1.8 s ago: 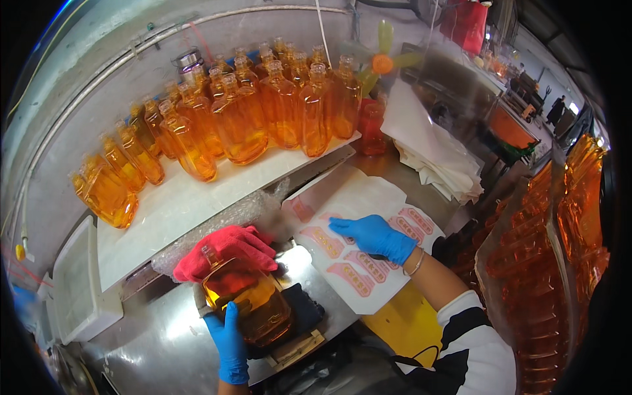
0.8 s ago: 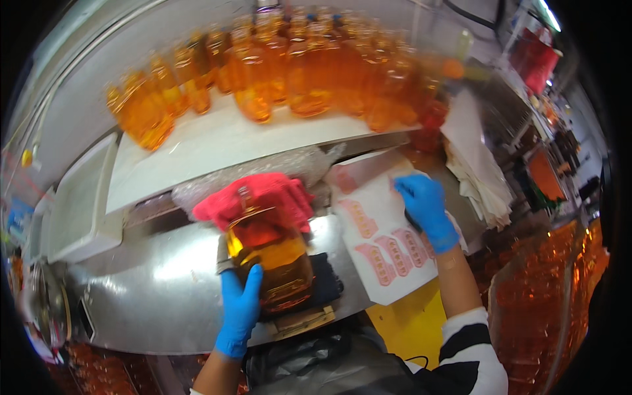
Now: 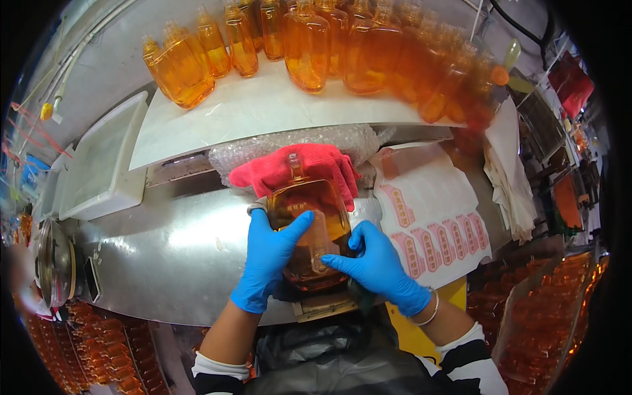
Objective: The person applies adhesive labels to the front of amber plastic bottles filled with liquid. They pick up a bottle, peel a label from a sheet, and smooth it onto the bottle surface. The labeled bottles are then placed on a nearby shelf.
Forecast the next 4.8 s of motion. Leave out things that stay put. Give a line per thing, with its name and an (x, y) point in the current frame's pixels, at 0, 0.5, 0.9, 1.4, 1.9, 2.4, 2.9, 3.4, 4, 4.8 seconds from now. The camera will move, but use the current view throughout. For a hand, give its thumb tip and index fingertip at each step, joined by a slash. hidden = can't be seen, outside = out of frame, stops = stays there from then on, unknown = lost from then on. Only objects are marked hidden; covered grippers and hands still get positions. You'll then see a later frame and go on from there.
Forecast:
amber bottle: (309, 233) (308, 234) (308, 233) (310, 232) (308, 233) (308, 233) (309, 232) (306, 233) (306, 233) outside
pink and gold label: (317, 240) (313, 234) (312, 231) (314, 230) (312, 231) (312, 234) (311, 229) (310, 234) (310, 232) outside
dark green squeegee: (361, 295) (354, 294) (347, 296) (396, 256) (364, 274) (348, 288) (350, 286) (304, 225) (371, 258) hidden
left hand: (306, 214)/(283, 200) (302, 207)/(282, 198) (301, 203)/(281, 196) (282, 234)/(270, 215) (296, 217)/(279, 202) (301, 213)/(279, 197) (316, 257)/(278, 222) (318, 264)/(277, 226) (286, 163)/(282, 147) outside
right hand: (328, 254)/(356, 244) (327, 254)/(356, 252) (318, 259)/(354, 250) (396, 215)/(384, 235) (359, 237)/(363, 243) (329, 251)/(354, 254) (331, 248)/(352, 253) (310, 219)/(310, 206) (379, 261)/(380, 248) (417, 201)/(400, 191)

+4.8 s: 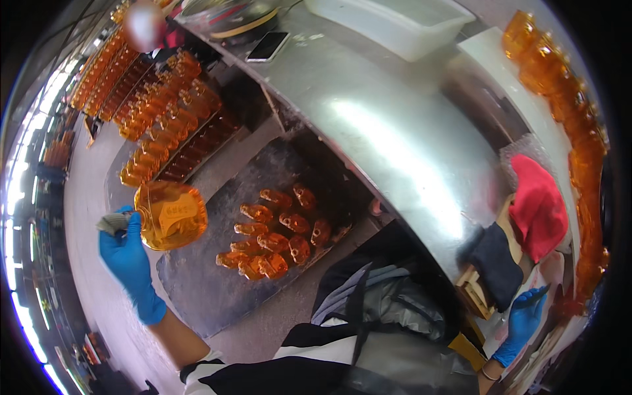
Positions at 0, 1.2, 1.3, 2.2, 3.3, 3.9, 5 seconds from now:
amber bottle: hidden hidden hidden (506, 235) (498, 229) (495, 227) (512, 240)
pink and gold label: (544, 262) (544, 262) (544, 262) (544, 262) (534, 314) (537, 311) (554, 305)
dark green squeegee: hidden (600, 223) (601, 224) (517, 324) (524, 335) (519, 331) (538, 322)
left hand: (131, 218)/(125, 215) (181, 182)/(179, 179) (183, 162)/(182, 157) (521, 227)/(519, 190) (513, 221)/(509, 193) (510, 219)/(505, 192) (514, 232)/(514, 200)

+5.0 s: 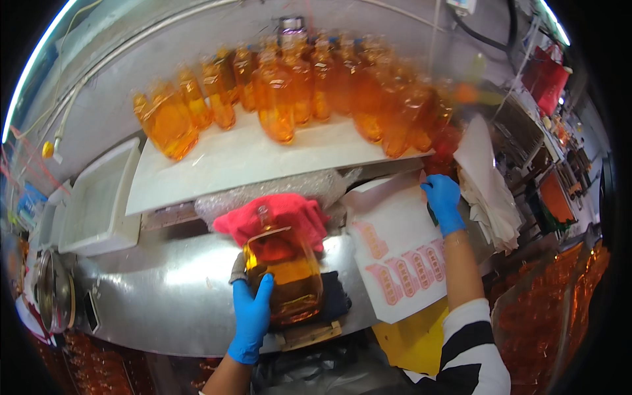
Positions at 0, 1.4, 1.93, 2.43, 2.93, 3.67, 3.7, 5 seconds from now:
amber bottle: (282, 274) (284, 273) (285, 273) (285, 274) (285, 273) (285, 276) (284, 276) outside
pink and gold label: (425, 188) (287, 274) (285, 269) (286, 272) (285, 272) (287, 278) (287, 279) outside
dark green squeegee: (433, 213) (325, 324) (339, 311) (339, 321) (335, 320) (281, 261) (270, 241) hidden
left hand: (268, 278)/(246, 255) (276, 246)/(261, 241) (250, 249)/(252, 243) (264, 251)/(257, 242) (263, 247)/(255, 239) (293, 300)/(257, 269) (294, 300)/(258, 268) outside
right hand: (424, 189)/(429, 185) (301, 286)/(322, 287) (318, 270)/(321, 279) (311, 284)/(326, 285) (307, 286)/(325, 286) (275, 266)/(268, 254) (271, 245)/(267, 234) (383, 220)/(380, 198)

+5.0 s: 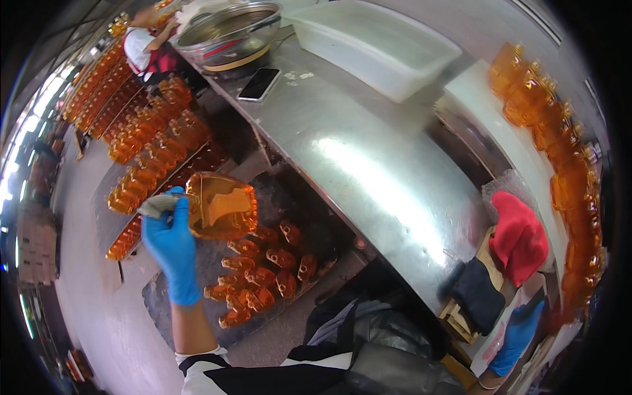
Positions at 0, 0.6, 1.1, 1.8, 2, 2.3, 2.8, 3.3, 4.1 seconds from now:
amber bottle: (525, 99) (525, 99) (525, 99) (536, 135) (535, 218) (502, 261) (489, 272) stops
dark green squeegee: hidden (534, 341) hidden hidden hidden hidden hidden (513, 342) hidden
left hand: (182, 199)/(178, 199) (251, 210)/(251, 211) (405, 79)/(402, 69) (538, 138)/(522, 105) (532, 217)/(522, 198) (515, 242)/(509, 221) (501, 253)/(495, 242) stops
right hand: (529, 309)/(537, 297) (545, 343)/(547, 331) (550, 289)/(547, 281) (526, 210)/(521, 216) (523, 208)/(519, 218) (542, 284)/(535, 293) (515, 329)/(518, 321) (527, 318)/(528, 309) (507, 343)/(511, 336)

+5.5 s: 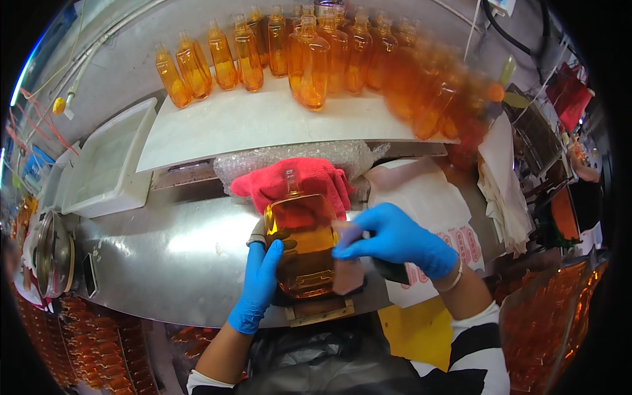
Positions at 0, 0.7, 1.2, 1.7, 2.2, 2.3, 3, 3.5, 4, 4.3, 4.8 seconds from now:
amber bottle: (304, 245) (304, 246) (304, 245) (304, 244) (305, 244) (305, 245) (303, 245) (300, 247) (299, 244) (147, 334) outside
pink and gold label: (347, 259) (308, 244) (308, 244) (306, 241) (307, 242) (306, 243) (308, 241) (305, 245) (302, 246) (201, 358) outside
dark green squeegee: (391, 271) (343, 299) (342, 300) (375, 268) (392, 258) (369, 280) (360, 235) (284, 181) (391, 269) (410, 238) (439, 234)
left hand: (287, 249)/(268, 220) (296, 221)/(280, 209) (294, 217)/(281, 210) (285, 230)/(270, 214) (289, 225)/(276, 212) (289, 221)/(277, 209) (308, 268)/(274, 229) (295, 270)/(268, 231) (285, 186)/(279, 171) (141, 351)/(115, 323) outside
right hand: (346, 253)/(343, 245) (320, 258)/(347, 263) (323, 257)/(347, 266) (377, 224)/(366, 244) (390, 224)/(381, 242) (359, 245)/(361, 259) (371, 217)/(361, 222) (294, 191)/(291, 179) (400, 260)/(396, 252) (426, 226)/(410, 219) (441, 195)/(427, 191)

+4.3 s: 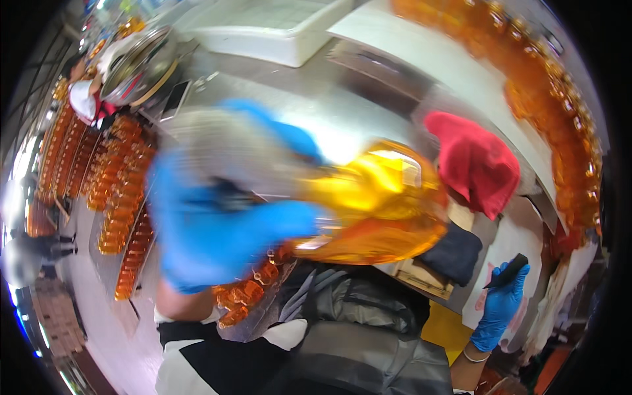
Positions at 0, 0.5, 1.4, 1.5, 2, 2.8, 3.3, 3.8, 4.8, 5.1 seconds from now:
amber bottle: (370, 205) (144, 259) hidden hidden hidden hidden hidden hidden hidden hidden
amber bottle: outside outside outside outside outside outside (442, 167) (455, 215) stops
pink and gold label: (279, 252) (148, 258) hidden hidden hidden hidden hidden hidden hidden hidden
pink and gold label: (521, 313) (521, 313) (521, 313) (521, 313) (521, 313) (518, 306) (549, 292) (478, 228) (464, 217) (462, 216)
dark green squeegee: (508, 272) (516, 287) (526, 307) (526, 306) (505, 333) (495, 331) (517, 312) (476, 282) (451, 288) (449, 287)
left hand: (315, 227)/(280, 150) (126, 258)/(124, 265) (165, 254)/(164, 256) (153, 227)/(152, 227) outside outside (446, 129)/(443, 126) (452, 202)/(442, 168) (468, 193)/(455, 172) (469, 187)/(451, 172)
right hand: (524, 272)/(518, 257) (541, 259)/(537, 247) (536, 313)/(535, 300) (536, 315)/(536, 303) (525, 321)/(517, 324) (509, 310)/(510, 315) (537, 293)/(537, 293) (474, 231)/(472, 219) (460, 238)/(472, 254) (459, 237)/(470, 253)

